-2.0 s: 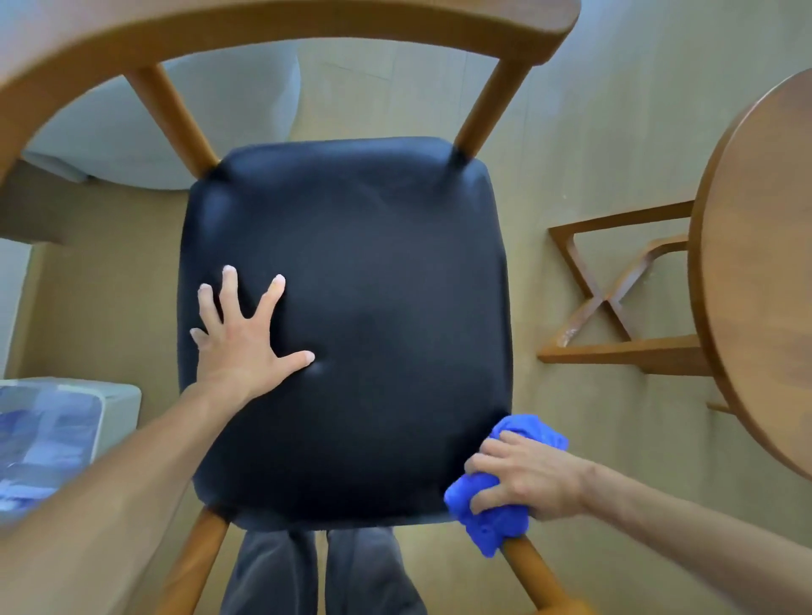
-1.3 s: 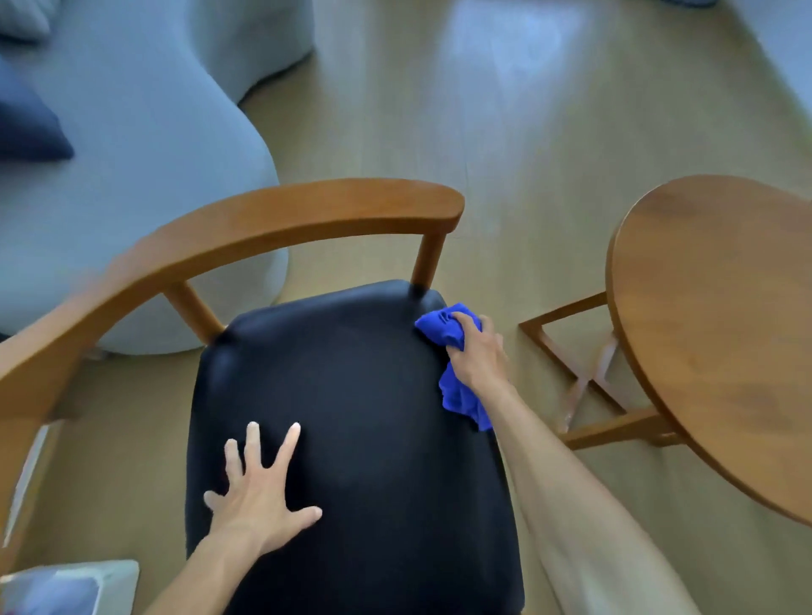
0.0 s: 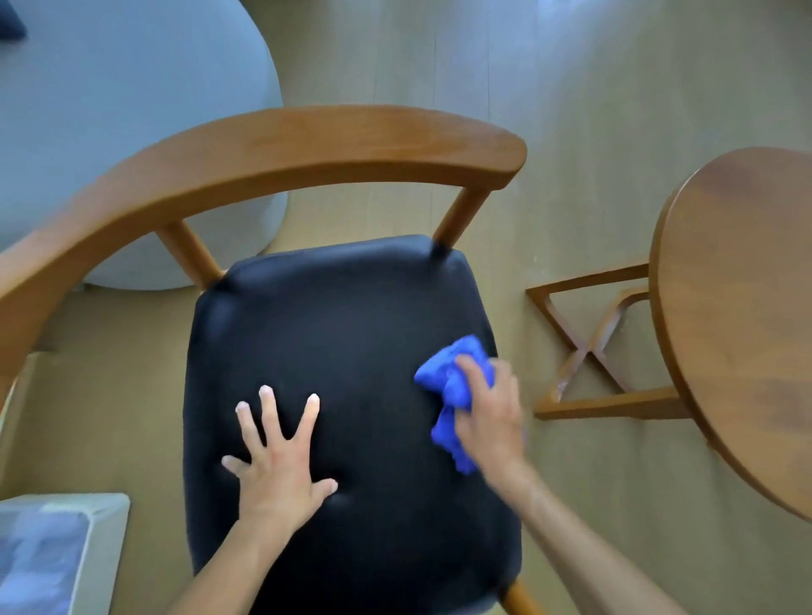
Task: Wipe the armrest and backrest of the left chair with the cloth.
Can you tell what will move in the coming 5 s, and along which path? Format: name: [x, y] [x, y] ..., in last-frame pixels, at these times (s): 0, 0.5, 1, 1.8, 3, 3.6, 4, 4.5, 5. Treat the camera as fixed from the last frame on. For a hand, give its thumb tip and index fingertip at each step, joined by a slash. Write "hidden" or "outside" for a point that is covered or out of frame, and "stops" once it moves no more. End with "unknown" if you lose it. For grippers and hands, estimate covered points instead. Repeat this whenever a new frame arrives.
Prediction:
blue cloth: [457, 396] [486, 588] hidden hidden hidden hidden hidden hidden hidden
left hand: [337, 479]/[311, 394] [396, 523]/[384, 462] unknown
right hand: [468, 403]/[459, 363] [472, 580]/[483, 499] unknown

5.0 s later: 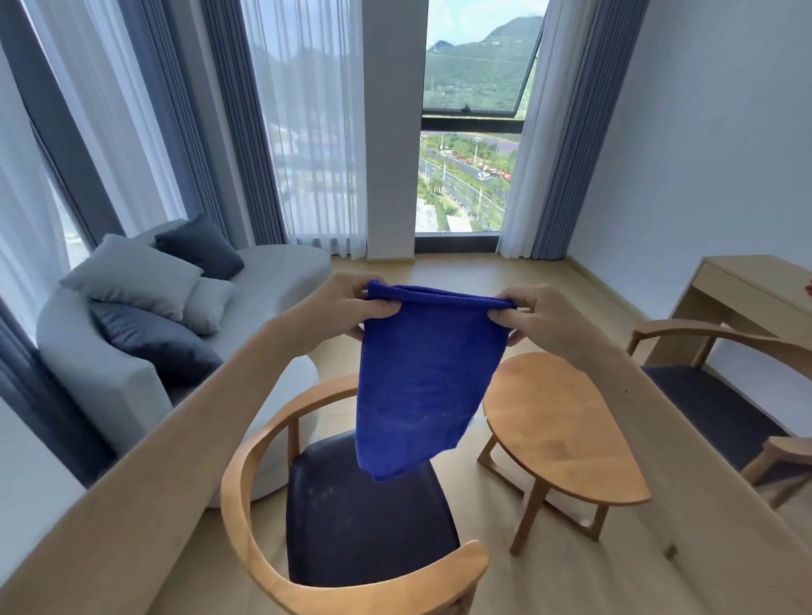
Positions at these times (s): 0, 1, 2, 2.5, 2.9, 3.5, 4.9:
blue cloth: [425, 374] [411, 388] [413, 431] [422, 438] [392, 410] [414, 416] [389, 389]
left hand: [396, 305]/[398, 308] [391, 331]/[395, 337] [381, 374]/[400, 359] [376, 362]/[387, 376] [373, 350]/[379, 370] [370, 370]/[354, 383] [357, 352]/[340, 339]
right hand: [494, 310]/[482, 316] [502, 360]/[515, 324] [425, 380]/[417, 382] [450, 409]/[436, 402] [441, 412]/[430, 408] [460, 385]/[454, 392] [433, 359]/[422, 348]

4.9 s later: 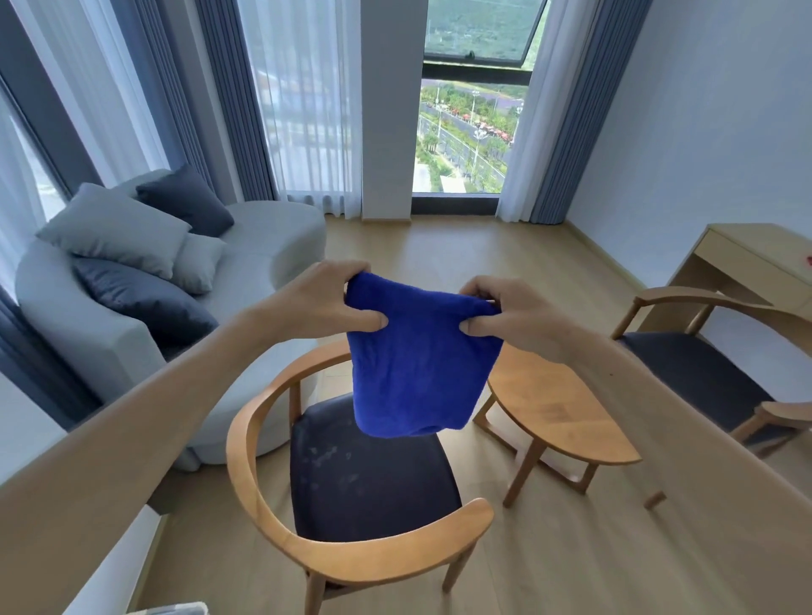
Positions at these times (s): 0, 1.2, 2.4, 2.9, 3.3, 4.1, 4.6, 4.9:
blue cloth: [419, 355] [449, 383] [337, 450] [362, 480] [294, 440] [331, 403] [363, 472] [313, 408]
left hand: [387, 315]/[364, 301] [422, 366]/[425, 353] [359, 456]/[333, 430] [381, 479]/[375, 467] [302, 443]/[293, 430] [342, 400]/[334, 391] [366, 476]/[375, 468] [320, 411]/[316, 397]
right hand: [465, 323]/[455, 312] [478, 368]/[468, 365] [394, 450]/[391, 436] [396, 446]/[399, 432] stops

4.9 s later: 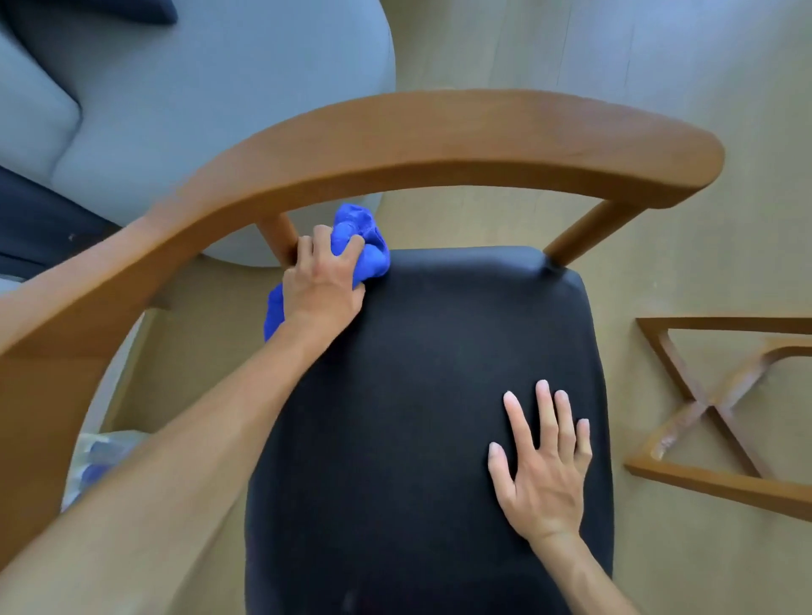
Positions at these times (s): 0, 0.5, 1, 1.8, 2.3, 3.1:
blue cloth: [330, 271] [370, 607] [487, 336] [498, 457] [549, 344] outside
left hand: [345, 281]/[342, 243] outside [502, 372]/[502, 321] [375, 371]/[367, 321] [377, 375]/[368, 322] [465, 473]/[461, 443]
right hand: [498, 437]/[515, 391] [501, 442]/[512, 397] [586, 420]/[587, 380] [464, 463]/[486, 456] [521, 312]/[554, 300] [615, 589]/[640, 569]

